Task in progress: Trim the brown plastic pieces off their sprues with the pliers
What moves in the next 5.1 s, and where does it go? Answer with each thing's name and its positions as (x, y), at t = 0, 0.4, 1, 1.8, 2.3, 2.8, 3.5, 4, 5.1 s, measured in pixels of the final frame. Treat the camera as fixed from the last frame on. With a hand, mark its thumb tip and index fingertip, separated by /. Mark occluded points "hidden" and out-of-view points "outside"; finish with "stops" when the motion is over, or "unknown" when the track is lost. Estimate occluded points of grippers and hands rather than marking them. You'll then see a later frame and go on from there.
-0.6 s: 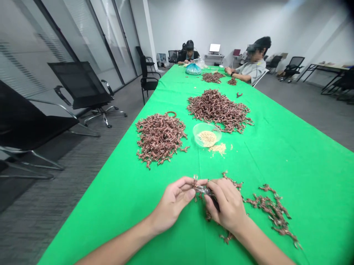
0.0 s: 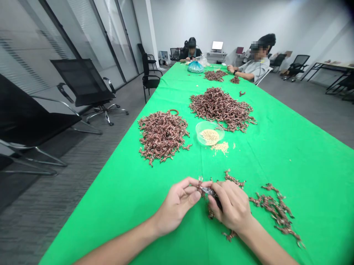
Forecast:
small black-handled pliers: (212, 193) (219, 193) (214, 198) (213, 198) (218, 200) (215, 200) stops
left hand: (202, 194)/(205, 189) (201, 194)/(199, 187) (205, 203)/(202, 193) (205, 201)/(203, 192) (202, 196)/(197, 188) (204, 201)/(197, 190) (207, 208)/(196, 191) stops

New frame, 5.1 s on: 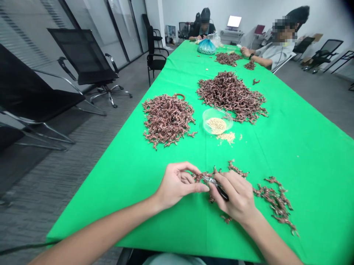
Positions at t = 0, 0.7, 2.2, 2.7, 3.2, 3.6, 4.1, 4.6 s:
left hand: (209, 191)/(200, 177) (208, 188)/(203, 175) (207, 182)/(201, 171) (206, 177)/(203, 171) (205, 175)/(207, 172) (206, 177)/(209, 172) (207, 180)/(212, 174) (210, 194)/(214, 180)
right hand: (212, 185)/(213, 179) (211, 180)/(211, 186) (217, 176)/(214, 190) (216, 180)/(213, 181) (217, 181)/(214, 179) (216, 183)/(214, 178) (214, 184)/(213, 178) (215, 187)/(214, 186)

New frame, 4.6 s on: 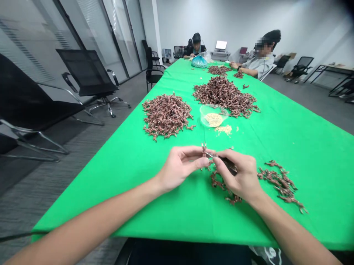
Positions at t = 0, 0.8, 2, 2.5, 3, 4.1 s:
left hand: (211, 163)/(213, 153) (208, 162)/(205, 152) (207, 157)/(208, 153) (210, 163)/(208, 153) (211, 165)/(207, 154) (211, 166)/(200, 157)

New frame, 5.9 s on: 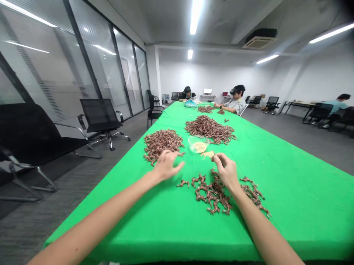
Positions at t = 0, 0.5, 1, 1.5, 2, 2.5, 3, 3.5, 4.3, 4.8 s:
small black-handled pliers: (217, 158) (218, 160) (216, 165) (218, 165) (211, 169) (201, 174) (198, 170) stops
short brown plastic sprue: (183, 183) (183, 183) (182, 176) (183, 176) (185, 168) (185, 166) stops
left hand: (184, 162)/(182, 156) (179, 176)/(177, 168) (182, 177)/(181, 175) (184, 178)/(184, 175) (188, 171)/(188, 166) (188, 171)/(185, 167) (190, 172)/(186, 166) (192, 175)/(185, 167) (193, 176)/(184, 168) (191, 171)/(190, 168)
right hand: (216, 157)/(214, 160) (215, 159)/(214, 165) (218, 161)/(215, 166) (213, 165)/(214, 168) (210, 165)/(210, 176) (203, 174)/(199, 180) (199, 170)/(196, 177) (194, 173)/(192, 174) (194, 174)/(194, 176) (195, 173)/(195, 176)

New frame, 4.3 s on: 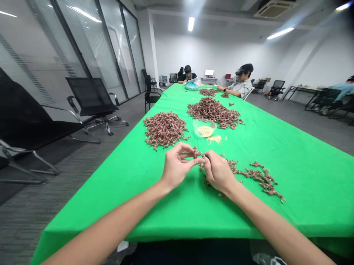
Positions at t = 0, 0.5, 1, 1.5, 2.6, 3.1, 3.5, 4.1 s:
small black-handled pliers: (204, 157) (205, 155) (203, 156) (205, 154) (207, 156) (206, 156) (208, 155) (211, 156)
left hand: (204, 162)/(193, 153) (202, 156)/(200, 152) (201, 158)/(199, 151) (196, 151)/(194, 147) (201, 157)/(200, 152) (200, 160)/(199, 152) (200, 159)/(198, 150) (200, 159)/(196, 153)
right hand: (204, 159)/(203, 161) (205, 158)/(204, 162) (205, 158)/(204, 168) (208, 156)/(205, 160) (204, 158)/(212, 158) (204, 159)/(209, 160) (208, 157)/(209, 155) (211, 158)/(209, 156)

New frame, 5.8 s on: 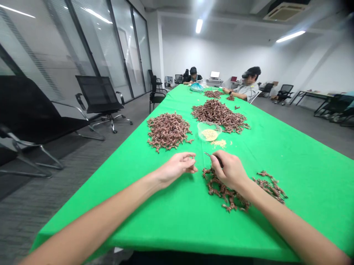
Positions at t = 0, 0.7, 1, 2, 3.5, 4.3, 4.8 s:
small black-handled pliers: (213, 158) (209, 168) (208, 169) (208, 171) stops
short brown plastic sprue: (192, 158) (193, 161) (195, 162) (195, 165) (194, 169) stops
left hand: (198, 161)/(197, 155) (196, 163)/(200, 158) (196, 165)/(199, 160) (198, 167)/(199, 165) (198, 172)/(196, 167) (197, 172)/(195, 168) (197, 175)/(197, 169)
right hand: (212, 158)/(213, 162) (210, 170)/(209, 169) (207, 171)/(209, 162) (206, 174)/(208, 167) (208, 174)/(209, 167) (208, 174)/(209, 167) (207, 173)/(206, 171)

